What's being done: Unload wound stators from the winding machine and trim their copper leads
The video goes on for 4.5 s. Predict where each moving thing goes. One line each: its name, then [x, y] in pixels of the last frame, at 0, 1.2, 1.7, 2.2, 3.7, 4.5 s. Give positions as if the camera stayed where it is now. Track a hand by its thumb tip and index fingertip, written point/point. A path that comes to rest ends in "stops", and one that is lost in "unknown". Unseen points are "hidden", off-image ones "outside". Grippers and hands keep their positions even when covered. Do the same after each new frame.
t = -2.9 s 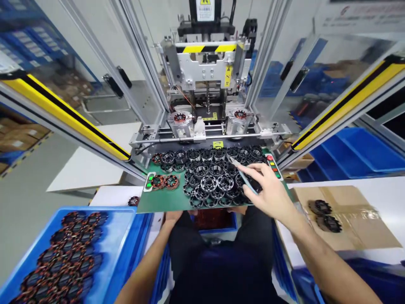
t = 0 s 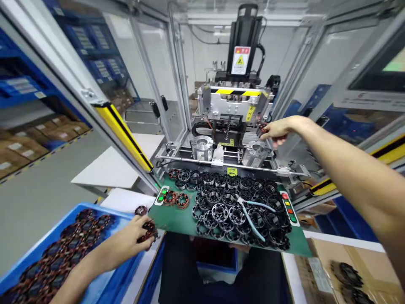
copper-wound stator: [148, 230] [169, 208] stops
copper-wound stator: [263, 131] [182, 210] stops
unwound steel stator core with black insulator: [359, 296] [359, 296] [370, 301] outside [229, 272] [228, 254]
unwound steel stator core with black insulator: [347, 274] [347, 274] [347, 274] [317, 281] [223, 302] [226, 277]
right hand: [258, 142]/[263, 142] outside/[226, 279] [348, 288]/[350, 276] outside/[322, 302] [244, 261]/[223, 233] [235, 255]/[225, 229]

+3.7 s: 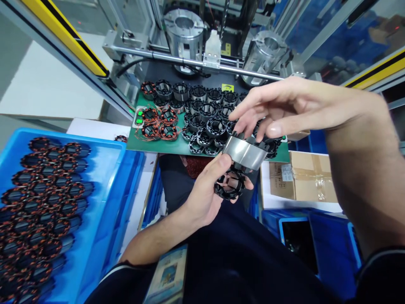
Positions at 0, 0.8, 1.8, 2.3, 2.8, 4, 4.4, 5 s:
unwound steel stator core with black insulator: [245, 150] [247, 128] [242, 101] [282, 17] [278, 29] hidden hidden [269, 42]
unwound steel stator core with black insulator: [229, 183] [231, 165] [230, 145] [186, 140] hidden [174, 149] [170, 126] [183, 115]
left hand: [232, 150]/[246, 162] [224, 131]/[238, 140] [230, 117]/[227, 127] [174, 125]/[187, 132] unknown
right hand: [261, 143]/[228, 124] [246, 141]/[227, 126] [241, 109]/[234, 99] [270, 39]/[279, 11] [269, 51]/[267, 31] outside/[243, 9] unknown

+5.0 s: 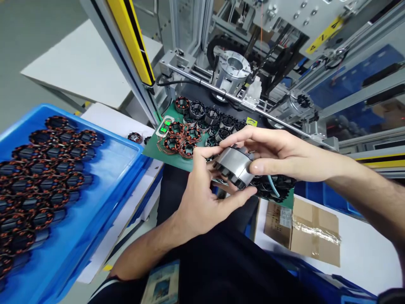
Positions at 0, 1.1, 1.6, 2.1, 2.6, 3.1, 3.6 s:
unwound steel stator core with black insulator: [235, 166] [250, 41] [242, 54] [234, 57] [234, 59] stops
left hand: [257, 192]/[225, 156] [127, 128]/[123, 125] [143, 132]/[141, 128] [142, 131]/[144, 129] stops
right hand: [249, 172]/[223, 146] [235, 58]/[247, 34] [236, 69]/[235, 49] [225, 56]/[231, 41] outside/[211, 21] [208, 15]/[207, 31] [311, 18]/[287, 38]

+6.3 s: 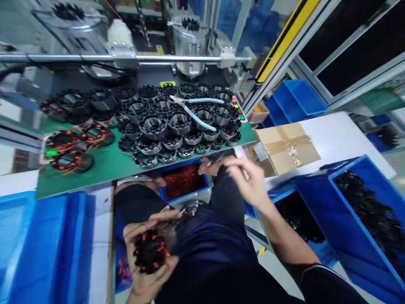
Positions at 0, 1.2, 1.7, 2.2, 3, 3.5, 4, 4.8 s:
copper-wound stator: [151, 251] [166, 236] [168, 236] [167, 222] [166, 226] [165, 213] [169, 221] [172, 210]
left hand: [178, 251]/[159, 225] [199, 244]/[169, 216] [203, 249]/[173, 203] [184, 237]/[184, 198] [199, 232]/[182, 209] [166, 206]/[173, 200] [199, 231]/[172, 209] unknown
right hand: [229, 165]/[223, 164] [191, 231]/[176, 224] [191, 236]/[176, 215] [193, 225]/[183, 228] [203, 233]/[200, 237] [200, 240]/[195, 251] [188, 223]/[182, 208] [210, 201]/[211, 198]

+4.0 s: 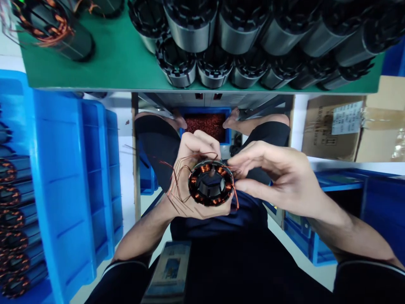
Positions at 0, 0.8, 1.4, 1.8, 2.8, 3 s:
copper-wound stator: [211, 182] [212, 165] [213, 156] [201, 164] [218, 195] [230, 211]
right hand: [232, 189]/[228, 166] [255, 164]/[257, 161] [240, 185]/[237, 188] [240, 201]/[236, 182] [249, 182]/[248, 185] [252, 210]/[253, 200]

